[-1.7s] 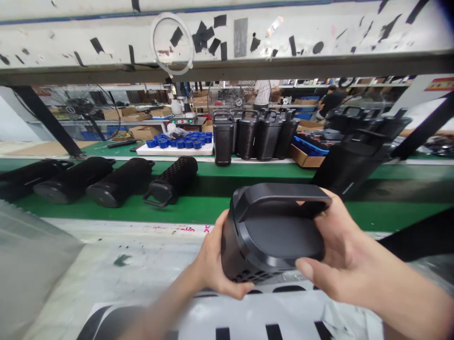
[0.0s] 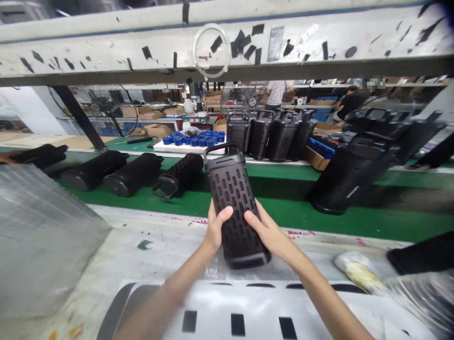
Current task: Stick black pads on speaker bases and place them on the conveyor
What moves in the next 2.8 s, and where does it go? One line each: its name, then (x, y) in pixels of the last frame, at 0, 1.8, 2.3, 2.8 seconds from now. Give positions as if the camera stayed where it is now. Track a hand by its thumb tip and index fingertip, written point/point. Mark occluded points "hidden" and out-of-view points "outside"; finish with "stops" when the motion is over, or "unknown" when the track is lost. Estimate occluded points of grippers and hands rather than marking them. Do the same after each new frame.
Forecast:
black speaker with handle: (236, 208) (237, 188) stops
black speaker with handle: (345, 178) (331, 175) (327, 192) (315, 238)
left hand: (229, 206)/(227, 195) (329, 183)/(318, 172) unknown

